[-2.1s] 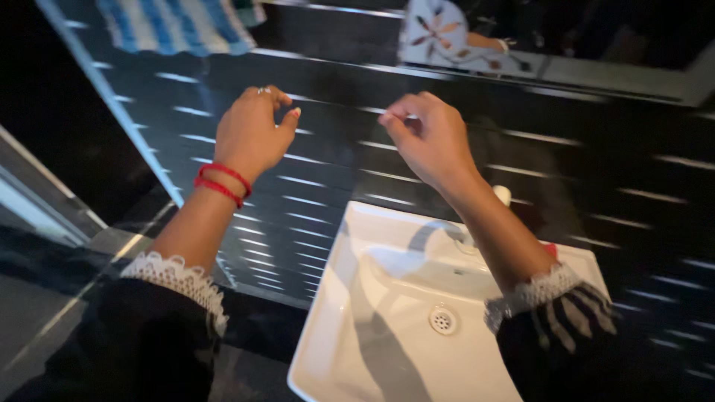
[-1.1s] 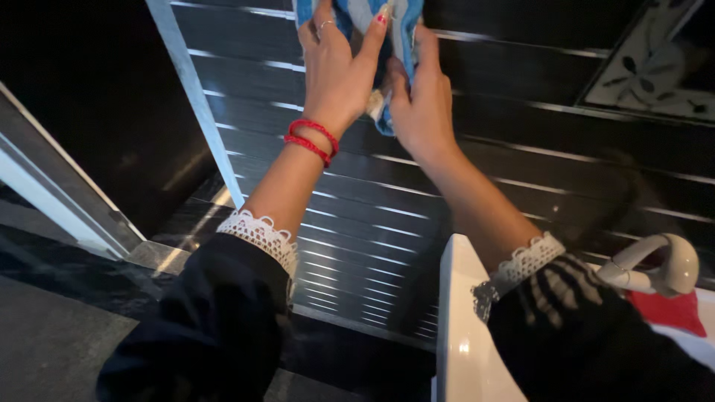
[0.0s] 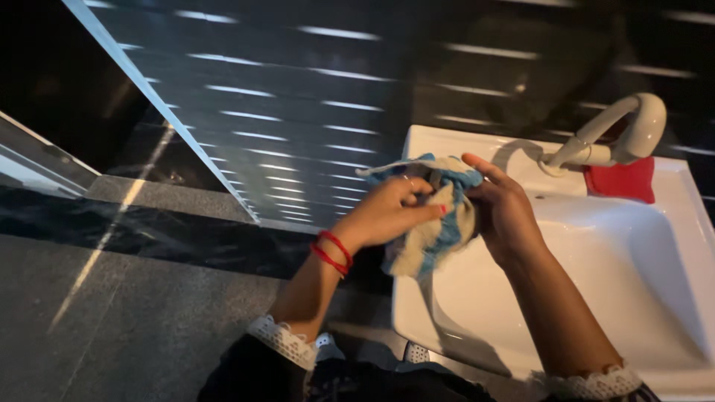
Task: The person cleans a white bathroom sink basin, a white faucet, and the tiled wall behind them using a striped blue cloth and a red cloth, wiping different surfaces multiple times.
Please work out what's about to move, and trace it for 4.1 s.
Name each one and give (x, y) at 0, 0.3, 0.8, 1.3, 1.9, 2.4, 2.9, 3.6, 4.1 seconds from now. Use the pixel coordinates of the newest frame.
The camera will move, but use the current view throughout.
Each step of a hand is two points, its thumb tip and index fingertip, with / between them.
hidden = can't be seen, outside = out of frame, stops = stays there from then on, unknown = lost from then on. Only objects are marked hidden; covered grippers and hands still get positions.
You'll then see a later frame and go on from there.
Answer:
blue and white striped cloth: (436, 214) (451, 236) (431, 195) (493, 178) (528, 177) (506, 173) (493, 174) (484, 172) (526, 172)
left hand: (439, 213)/(435, 204) (454, 243)/(447, 223) (421, 214)/(418, 197) (426, 186)/(419, 150) (430, 195)/(423, 162) (429, 197)/(424, 161) (434, 196)/(424, 127) (444, 167)/(410, 118) (429, 176)/(425, 155)
right hand: (472, 186)/(462, 154) (480, 223)/(464, 203) (422, 231)/(426, 200) (493, 177)/(503, 171) (512, 185)/(530, 157) (472, 191)/(470, 163) (450, 184)/(447, 160) (433, 179)/(433, 156) (495, 167)/(518, 152)

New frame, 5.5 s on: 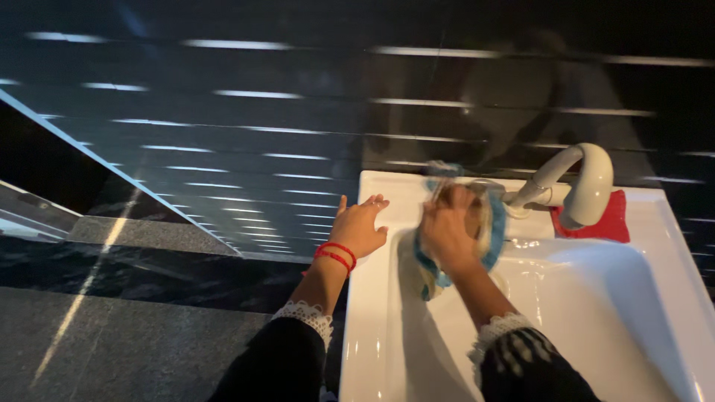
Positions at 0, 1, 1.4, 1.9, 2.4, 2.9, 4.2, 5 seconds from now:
blue and white striped cloth: (460, 229) (387, 227) (410, 264) (443, 233) (455, 219) (453, 214) (405, 213) (420, 206)
left hand: (383, 229)/(386, 202) (354, 202)/(342, 189) (401, 232)/(409, 209) (423, 190)/(435, 183) (426, 243)/(435, 209) (417, 232)/(430, 207) (381, 239)/(371, 210) (377, 240)/(373, 217)
right hand: (425, 205)/(431, 200) (364, 209)/(362, 185) (424, 241)/(436, 219) (466, 221)/(493, 216) (452, 217)/(470, 195) (439, 196)/(473, 185) (391, 230)/(387, 205) (394, 199)/(430, 181)

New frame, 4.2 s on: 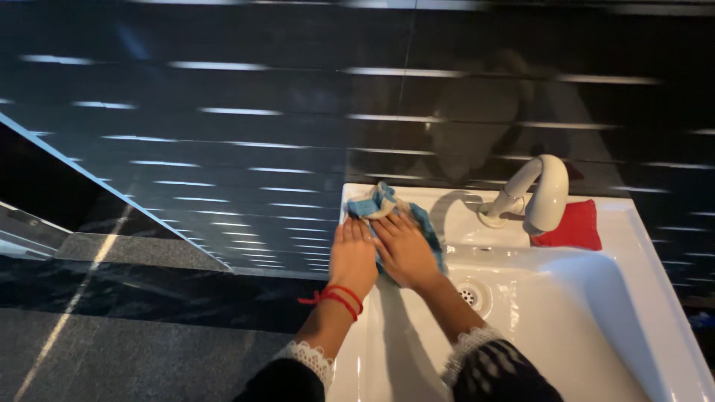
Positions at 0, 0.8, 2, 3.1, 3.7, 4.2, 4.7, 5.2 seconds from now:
blue and white striped cloth: (391, 223) (406, 217) (345, 331) (433, 235) (370, 223) (367, 275) (400, 229) (367, 235)
left hand: (368, 249)/(359, 220) (364, 250)/(360, 227) (320, 254)/(324, 247) (357, 235)/(348, 209) (339, 242)/(346, 220) (351, 237)/(339, 217) (349, 239)/(347, 227) (331, 228)/(326, 213)
right hand: (377, 240)/(374, 216) (381, 210)/(416, 192) (351, 283)/(334, 287) (430, 209)/(445, 200) (362, 223)/(364, 205) (377, 285)/(353, 259) (402, 209)/(409, 198) (357, 226)/(340, 204)

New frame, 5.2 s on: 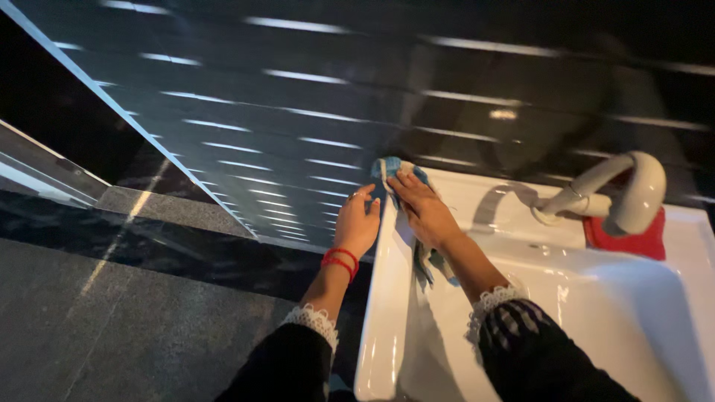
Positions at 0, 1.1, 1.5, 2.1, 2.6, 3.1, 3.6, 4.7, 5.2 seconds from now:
blue and white striped cloth: (413, 212) (403, 301) (453, 258) (397, 242) (433, 363) (377, 259) (398, 358) (413, 340) (431, 361)
left hand: (376, 201)/(372, 185) (369, 285)/(360, 287) (425, 248)/(413, 255) (357, 247)/(350, 243) (363, 261)/(357, 255) (333, 273)/(334, 269) (373, 291)/(373, 288) (376, 289)/(368, 281) (399, 294)/(371, 277)
right hand: (404, 202)/(390, 178) (430, 298)/(421, 281) (496, 213)/(496, 199) (399, 249)/(403, 215) (440, 359)/(445, 354) (377, 273)/(376, 235) (389, 390)/(385, 333) (401, 345)/(406, 341) (431, 371)/(426, 359)

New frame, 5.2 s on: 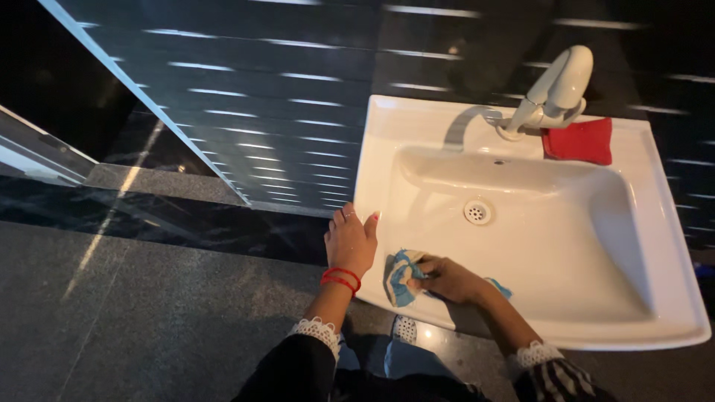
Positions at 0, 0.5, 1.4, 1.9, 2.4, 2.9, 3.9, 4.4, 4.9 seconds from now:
blue and white striped cloth: (411, 277) (424, 240) (416, 262) (514, 261) (401, 253) (499, 245) (468, 313) (422, 296) (477, 308)
left hand: (377, 217)/(351, 208) (378, 218)/(353, 210) (381, 217)/(357, 211) (373, 214)/(348, 202) (368, 251)/(357, 232) (367, 250)/(351, 221) (395, 279)/(401, 261) (366, 269)/(371, 255) (462, 305)/(455, 283)
right hand: (411, 283)/(408, 277) (427, 238)/(424, 233) (428, 235)/(420, 234) (510, 252)/(508, 239) (399, 262)/(390, 242) (493, 246)/(490, 229) (488, 341)/(457, 300) (437, 322)/(428, 271) (468, 339)/(460, 307)

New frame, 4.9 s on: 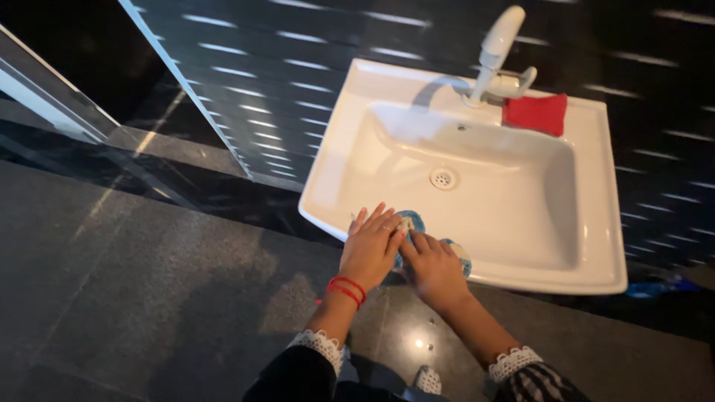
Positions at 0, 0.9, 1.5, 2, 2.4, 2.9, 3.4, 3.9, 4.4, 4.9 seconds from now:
blue and white striped cloth: (416, 240) (548, 277) (495, 280) (427, 258) (426, 267) (483, 280) (398, 268) (525, 296) (471, 263) (554, 265)
left hand: (401, 232)/(400, 218) (414, 267)/(412, 250) (483, 274)/(469, 253) (406, 241)/(402, 217) (460, 263)/(441, 237) (497, 284)/(522, 261) (411, 274)/(423, 243) (515, 302)/(492, 282) (438, 235)/(421, 222) (446, 248)/(429, 230)
right hand: (406, 270)/(401, 238) (553, 310)/(535, 272) (521, 287)/(505, 260) (497, 294)/(491, 273) (508, 296)/(502, 281) (565, 305)/(559, 293) (541, 309)/(532, 298) (575, 285)/(540, 273) (446, 289)/(443, 259) (562, 285)/(540, 261)

